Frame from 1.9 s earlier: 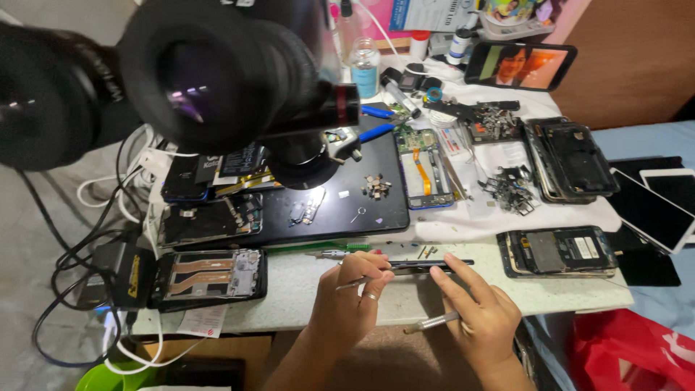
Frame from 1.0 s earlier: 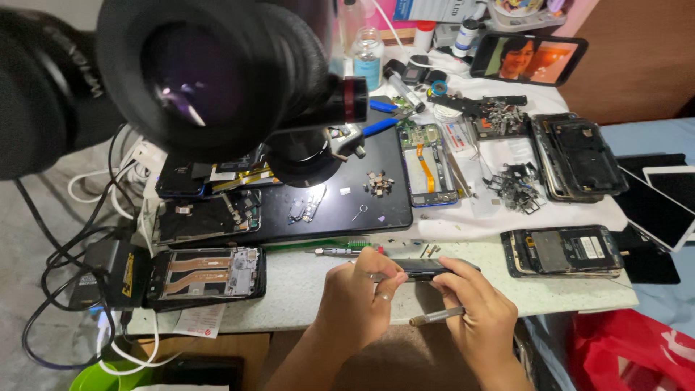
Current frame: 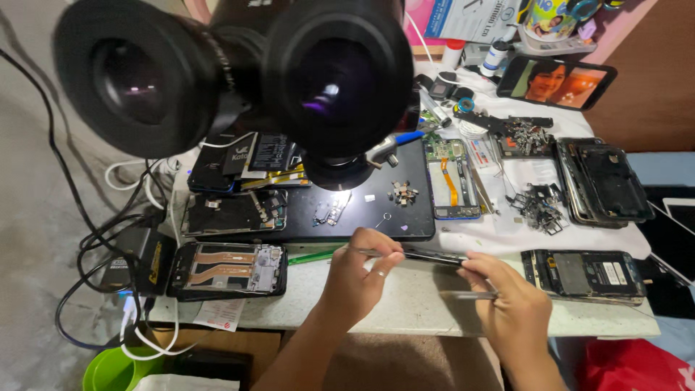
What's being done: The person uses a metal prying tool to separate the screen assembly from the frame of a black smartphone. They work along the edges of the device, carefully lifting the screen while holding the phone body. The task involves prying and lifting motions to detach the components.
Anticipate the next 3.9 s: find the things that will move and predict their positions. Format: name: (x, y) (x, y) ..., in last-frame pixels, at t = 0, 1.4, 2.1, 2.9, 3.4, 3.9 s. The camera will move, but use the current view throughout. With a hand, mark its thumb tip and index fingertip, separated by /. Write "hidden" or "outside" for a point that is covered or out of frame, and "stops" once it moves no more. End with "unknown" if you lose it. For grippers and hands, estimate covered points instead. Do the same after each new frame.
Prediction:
black smartphone: (431, 256) (417, 278) (418, 295) (423, 300) stops
thin metal prying tool: (371, 253) (332, 245) (335, 249) (351, 275) (312, 321) (389, 368)
metal-handled craft knife: (474, 295) (515, 325) (612, 312) (655, 312) (622, 353) (491, 369)
tinted transparent screen panel: hidden (428, 272) (521, 276) (533, 281) (522, 287) (522, 287)
left hand: (400, 254)/(385, 247) (362, 249)/(349, 246) (364, 257)/(351, 252) (364, 277)/(356, 272) (324, 309)/(339, 305) (395, 387)/(396, 380)
right hand: (465, 273)/(471, 261) (470, 312)/(478, 224) (553, 289)/(531, 246) (588, 290)/(593, 260) (589, 312)/(569, 303) (463, 370)/(439, 368)

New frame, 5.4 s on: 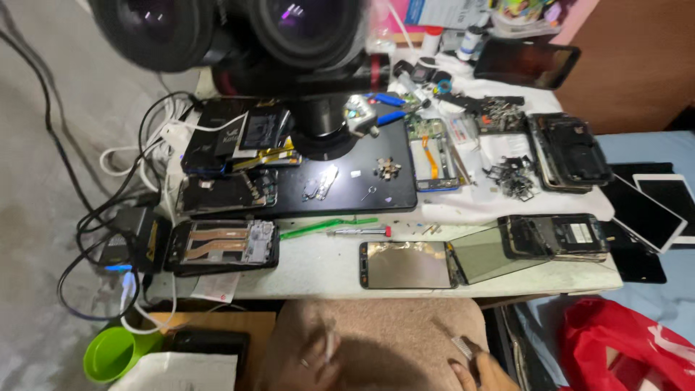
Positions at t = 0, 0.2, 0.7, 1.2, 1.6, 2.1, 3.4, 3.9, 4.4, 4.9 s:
thin metal prying tool: (327, 353) (331, 338) (343, 289) (293, 260) (308, 247) (319, 254) (305, 258) (310, 241) (307, 242) (320, 247)
metal-handled craft knife: (460, 345) (467, 359) (361, 301) (300, 252) (285, 248) stops
tinted transparent screen panel: (501, 250) (501, 250) (501, 250) (501, 250) (501, 250) (501, 250) (495, 247) (489, 234) (489, 233) (497, 234)
left hand: (334, 364)/(330, 353) (348, 370)/(344, 353) (346, 328)/(354, 307) (299, 279)/(303, 266) (309, 276)/(323, 259) (329, 300)/(336, 265) (323, 252)/(321, 252) (326, 238)/(315, 233) (322, 238)/(312, 233) (346, 250)/(329, 234)
right hand: (467, 359)/(479, 340) (475, 371)/(473, 354) (383, 323)/(366, 296) (392, 299)/(390, 233) (390, 297)/(382, 239) (388, 296)/(383, 242) (391, 293)/(386, 243) (391, 282)/(385, 232) (391, 282)/(377, 235) (390, 279)/(382, 245)

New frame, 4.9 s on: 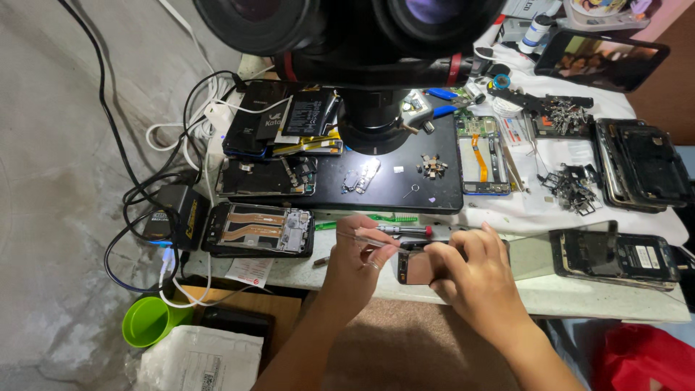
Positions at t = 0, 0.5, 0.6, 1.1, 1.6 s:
thin metal prying tool: (367, 241) (375, 263) (378, 268) (386, 280) (395, 273)
tinted transparent screen panel: (561, 251) (574, 261) (574, 262) (580, 280) (586, 286)
left hand: (393, 248)/(378, 229) (401, 266)/(388, 261) (402, 270)/(389, 266) (408, 283)/(395, 274) (414, 278)/(400, 267)
right hand: (435, 284)/(433, 248) (448, 286)/(436, 261) (441, 284)/(438, 258) (441, 284)/(444, 256) (443, 283)/(447, 260)

